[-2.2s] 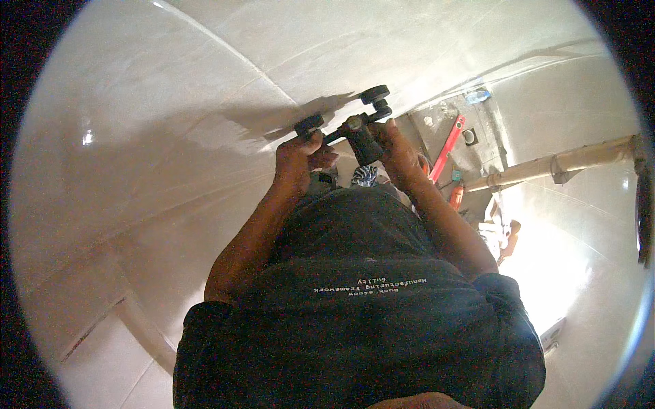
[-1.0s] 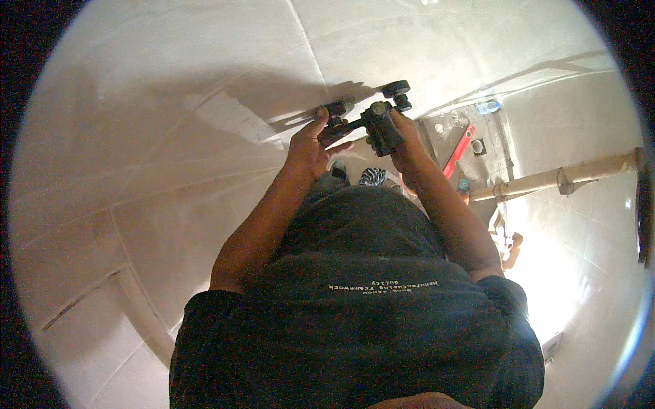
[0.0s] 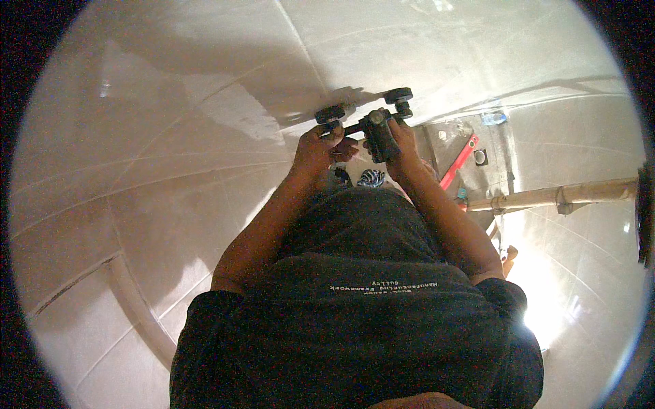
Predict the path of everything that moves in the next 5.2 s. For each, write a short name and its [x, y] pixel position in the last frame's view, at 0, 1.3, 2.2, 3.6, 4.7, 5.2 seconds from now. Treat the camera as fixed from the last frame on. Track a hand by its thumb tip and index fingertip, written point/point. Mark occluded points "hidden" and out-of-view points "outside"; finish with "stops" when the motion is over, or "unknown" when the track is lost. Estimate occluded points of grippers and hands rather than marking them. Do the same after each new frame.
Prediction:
black shower mixer faucet: [377, 130] [384, 152] [411, 193] [377, 213] [377, 220] [374, 223]
left hand: [339, 126]/[343, 130] [344, 135]/[342, 128] [324, 139]/[318, 115] [302, 137]/[307, 101] [300, 130]/[309, 96] [331, 140]/[320, 99]
right hand: [380, 117]/[371, 119] [376, 154]/[383, 132] [427, 183]/[413, 182] [392, 208]/[383, 204] [388, 207]/[377, 204] [386, 210]/[377, 206]

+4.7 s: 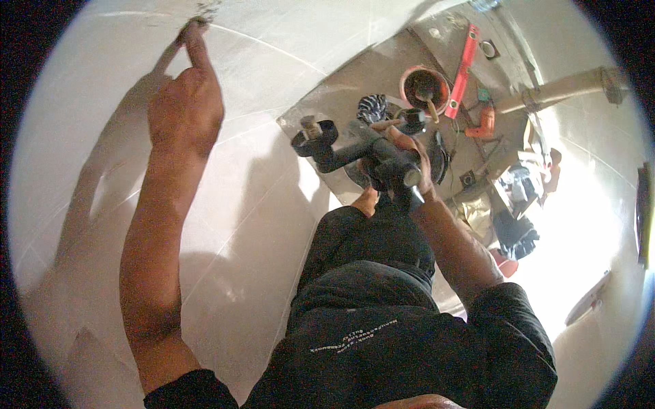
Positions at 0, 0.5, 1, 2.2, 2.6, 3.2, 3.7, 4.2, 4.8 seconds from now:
black shower mixer faucet: [381, 155] [376, 162] [377, 156] [378, 164] [377, 175] [390, 162] [317, 52] [303, 15] [294, 10]
left hand: [199, 79]/[187, 31] [242, 67]/[197, 25] [231, 11]/[265, 10] [165, 77]/[185, 26] [161, 104]/[163, 52] [209, 73]/[206, 47] [203, 65]/[220, 50] [205, 49]/[215, 44] [218, 37]/[251, 44]
right hand: [391, 132]/[372, 132] [387, 138]/[372, 135] [385, 149]/[386, 130] [385, 141]/[366, 141] [383, 161]/[369, 154] [407, 137]/[386, 136] [328, 22]/[307, 33] outside/[294, 19] outside/[294, 12]

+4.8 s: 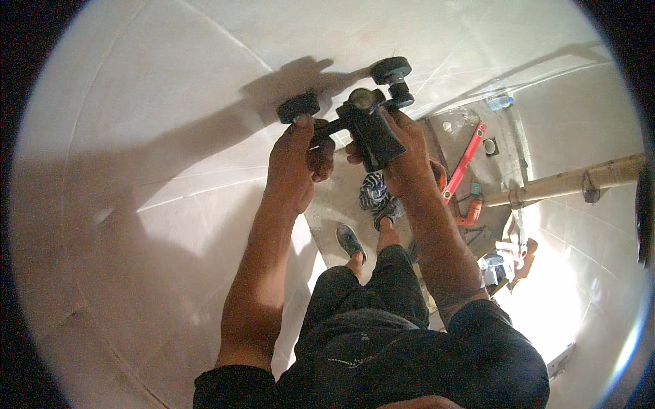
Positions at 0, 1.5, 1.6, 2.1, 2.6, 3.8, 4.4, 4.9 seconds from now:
black shower mixer faucet: [365, 118] [365, 102] [367, 94] [359, 73] [316, 79] [373, 86] [352, 72] [363, 91]
left hand: [304, 116]/[324, 130] [297, 110]/[302, 111] [297, 101]/[299, 99] [292, 78]/[284, 73] [307, 83]/[294, 75] [304, 86]/[290, 80] [274, 83]/[275, 76] [293, 97]/[290, 81]
right hand: [379, 108]/[362, 114] [391, 97]/[367, 90] [390, 95]/[369, 82] [435, 104]/[420, 79] [358, 230]/[327, 186] [300, 240]/[300, 214] [386, 76]/[415, 62] [408, 92]/[417, 76]

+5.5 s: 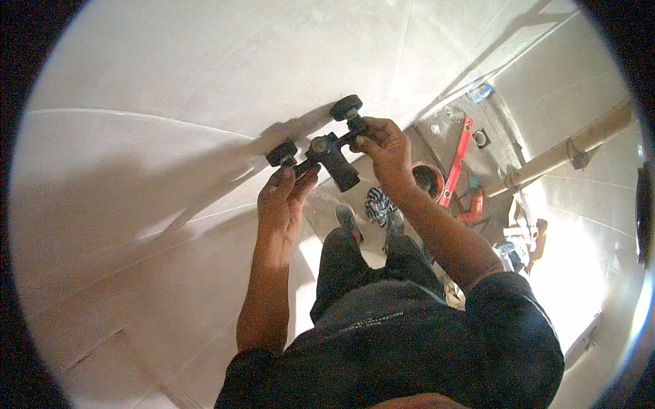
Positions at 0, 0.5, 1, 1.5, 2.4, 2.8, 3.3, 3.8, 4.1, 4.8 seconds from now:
black shower mixer faucet: [326, 153] [339, 155] [332, 158] [338, 157] [341, 158] stops
left hand: [289, 169]/[297, 165] [297, 164]/[305, 160] [295, 167]/[303, 162] [313, 168]/[310, 164] [323, 173]/[317, 165] [321, 164]/[317, 165] [316, 161]/[314, 162] stops
right hand: [360, 136]/[363, 122] [363, 125]/[365, 121] [364, 120]/[365, 119] [363, 118]/[362, 120] [364, 116]/[362, 122] [368, 119]/[365, 128] [366, 116]/[358, 124] [358, 124]/[356, 125] [361, 120]/[359, 125] [369, 117]/[357, 130]

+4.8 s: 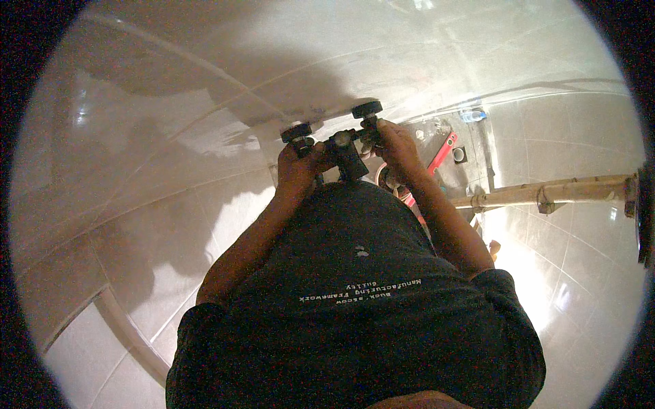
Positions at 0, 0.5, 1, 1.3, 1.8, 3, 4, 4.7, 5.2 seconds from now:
black shower mixer faucet: [345, 146] [342, 148] [349, 143] [349, 142] [353, 146] [339, 216] [324, 257] [328, 251] [328, 257]
left hand: [322, 144]/[315, 147] [320, 145]/[314, 146] [318, 148]/[316, 147] [288, 132]/[303, 133] [293, 134]/[304, 136] [335, 181]/[338, 186] [323, 230]/[323, 237] [334, 223]/[332, 231] [329, 226]/[328, 234]
right hand: [380, 121]/[363, 127] [373, 121]/[362, 126] [374, 116]/[365, 124] [374, 116]/[366, 123] [375, 118]/[368, 124] [360, 220]/[355, 219] [345, 248]/[353, 252] [337, 244]/[343, 247] [376, 212]/[373, 213]

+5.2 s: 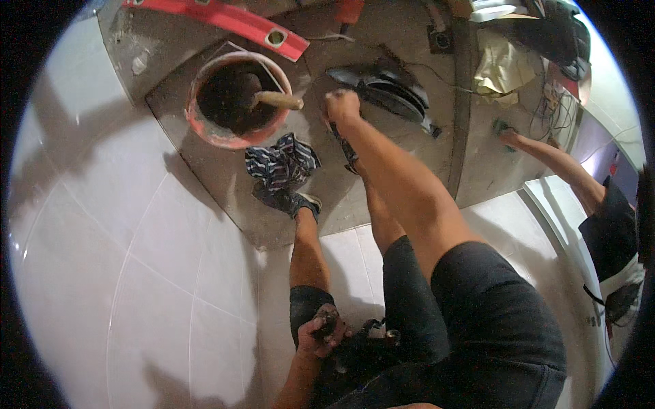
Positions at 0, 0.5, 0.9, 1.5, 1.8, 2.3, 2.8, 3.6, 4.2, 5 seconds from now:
black shower mixer faucet: [366, 346] [365, 351] [360, 338] [294, 402] [295, 408] stops
left hand: [315, 321]/[331, 317] [319, 328]/[336, 318] [313, 321]/[327, 318] [254, 408]/[262, 400] [253, 408]/[259, 404] outside/[259, 408] stops
right hand: [319, 101]/[321, 105] [306, 86]/[312, 89] [327, 120]/[332, 117] outside outside outside outside stops

